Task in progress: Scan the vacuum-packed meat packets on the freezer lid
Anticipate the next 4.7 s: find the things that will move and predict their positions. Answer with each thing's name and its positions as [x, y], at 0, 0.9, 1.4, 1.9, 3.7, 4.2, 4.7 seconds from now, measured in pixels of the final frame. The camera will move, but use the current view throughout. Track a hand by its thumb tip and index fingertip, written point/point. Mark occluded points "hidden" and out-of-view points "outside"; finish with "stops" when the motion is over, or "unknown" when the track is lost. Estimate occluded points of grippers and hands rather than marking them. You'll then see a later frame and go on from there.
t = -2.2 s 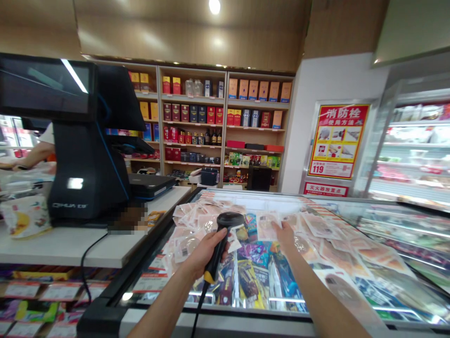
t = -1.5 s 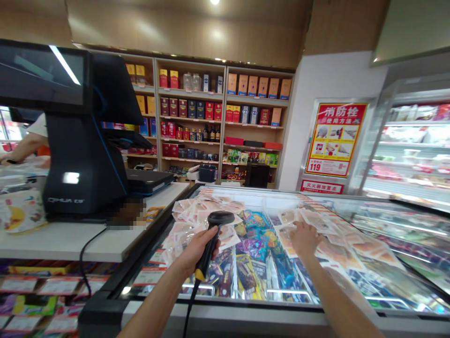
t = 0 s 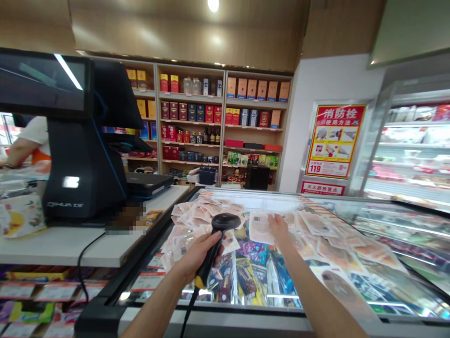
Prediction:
black and yellow barcode scanner: [217, 241] [216, 239] [214, 240] [197, 241] [220, 241] [229, 243] [225, 240]
vacuum-packed meat packet: [261, 228] [278, 227] hidden hidden hidden hidden hidden
vacuum-packed meat packet: hidden hidden hidden hidden [254, 218] [260, 218] [279, 224]
left hand: [221, 232]/[223, 241] [222, 230]/[223, 240] [218, 232]/[220, 242] [202, 232]/[204, 241] [225, 233]/[227, 243] [233, 234]/[233, 244] [230, 231]/[231, 241]
right hand: [271, 214]/[267, 216] [284, 212]/[286, 206] [267, 236]/[264, 231] [278, 228]/[276, 224] [265, 218]/[262, 217] [271, 218]/[268, 219] [290, 221]/[289, 222]

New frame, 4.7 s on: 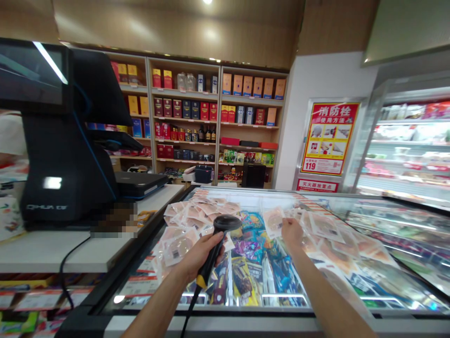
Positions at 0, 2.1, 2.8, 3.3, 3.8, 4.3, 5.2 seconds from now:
black and yellow barcode scanner: [218, 241] [205, 245] [216, 241] [212, 244] [207, 247] [142, 238] [189, 238]
vacuum-packed meat packet: hidden [245, 225] [248, 217] [266, 225] [286, 235] stops
left hand: [223, 232]/[225, 242] [210, 236]/[211, 249] [219, 233]/[221, 247] [216, 234]/[218, 248] [211, 237]/[212, 251] [149, 228]/[158, 234] [195, 228]/[200, 236]
right hand: [285, 220]/[284, 221] [252, 228]/[250, 220] [257, 225]/[258, 215] unknown

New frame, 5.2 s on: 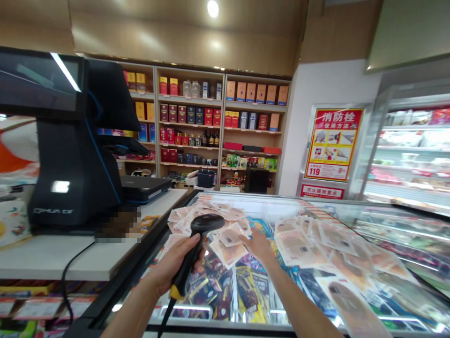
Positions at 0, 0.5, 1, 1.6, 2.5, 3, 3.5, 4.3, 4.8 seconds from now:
black and yellow barcode scanner: [195, 246] [201, 247] [208, 248] [222, 252] [230, 239] [219, 232] [215, 231] [227, 232] [224, 230]
vacuum-packed meat packet: [229, 241] [236, 241] [252, 235] [272, 227] [296, 231] [310, 234] stops
vacuum-packed meat packet: hidden hidden hidden hidden hidden hidden [233, 241] [263, 215] [281, 221]
left hand: [202, 235]/[207, 244] [206, 236]/[212, 245] [213, 238]/[219, 249] [225, 238]/[232, 248] [235, 229]/[236, 239] [224, 223]/[226, 230] [218, 221]/[222, 228] [231, 225]/[235, 230] [228, 223]/[229, 232]

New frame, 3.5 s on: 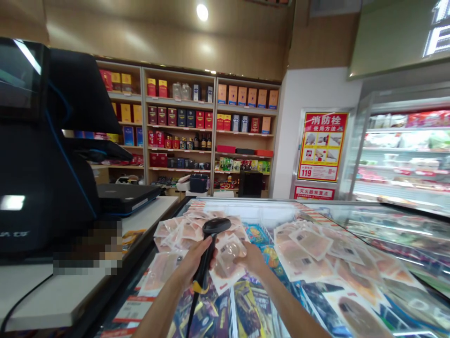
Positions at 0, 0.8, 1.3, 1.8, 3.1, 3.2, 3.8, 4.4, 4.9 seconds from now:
black and yellow barcode scanner: [209, 248] [223, 249] [219, 248] [226, 254] [183, 275] [183, 274] [201, 270] [218, 255] [220, 256]
vacuum-packed meat packet: [230, 255] [261, 223] [281, 229] [302, 235] [308, 248] stops
vacuum-packed meat packet: hidden [230, 268] [230, 268] [230, 268] [223, 270] [221, 281] [256, 232] [256, 229] [256, 228]
left hand: [212, 236]/[217, 244] [228, 240]/[232, 245] [224, 239]/[225, 249] [233, 244]/[234, 253] [190, 261]/[194, 272] [190, 260]/[193, 272] [207, 256]/[210, 270] [220, 245]/[227, 253] [222, 249]/[228, 257]
right hand: [236, 260]/[236, 248] [266, 228]/[268, 227] unknown

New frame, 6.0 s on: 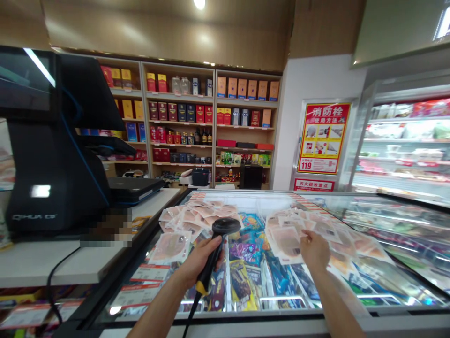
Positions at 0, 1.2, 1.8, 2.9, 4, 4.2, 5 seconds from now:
black and yellow barcode scanner: [217, 246] [190, 245] [204, 244] [204, 243] [167, 246] [161, 247] [180, 244]
vacuum-packed meat packet: [287, 240] [293, 231] [293, 231] hidden hidden hidden hidden
vacuum-packed meat packet: hidden [239, 224] [245, 215] [271, 220] hidden hidden hidden
vacuum-packed meat packet: hidden hidden hidden hidden [213, 222] [211, 223] [235, 232]
left hand: [221, 236]/[223, 247] [194, 234]/[197, 246] [208, 236]/[208, 250] [209, 231]/[211, 243] [174, 235]/[178, 243] [168, 236]/[172, 246] [186, 233]/[188, 245]
right hand: [303, 237]/[299, 230] [249, 223]/[251, 223] [255, 218]/[257, 218] [286, 221]/[283, 222] [212, 224]/[218, 222] [214, 227]/[215, 224] [242, 230]/[244, 228]

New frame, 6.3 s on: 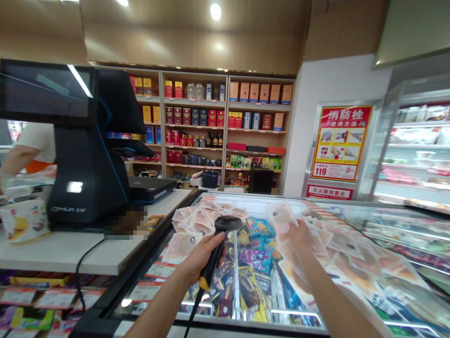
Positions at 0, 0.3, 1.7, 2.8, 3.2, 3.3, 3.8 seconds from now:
black and yellow barcode scanner: [219, 243] [223, 243] [210, 227] [208, 233] [207, 232] [207, 231] [195, 230]
vacuum-packed meat packet: [283, 220] [294, 220] hidden hidden hidden hidden hidden
vacuum-packed meat packet: hidden hidden hidden [261, 214] [281, 220] [288, 222] hidden
left hand: [225, 233]/[224, 245] [228, 231]/[229, 242] [214, 219]/[218, 225] [211, 224]/[216, 232] [211, 222]/[213, 232] [211, 221]/[214, 230] [199, 220]/[203, 230]
right hand: [294, 223]/[294, 220] [303, 221]/[303, 213] unknown

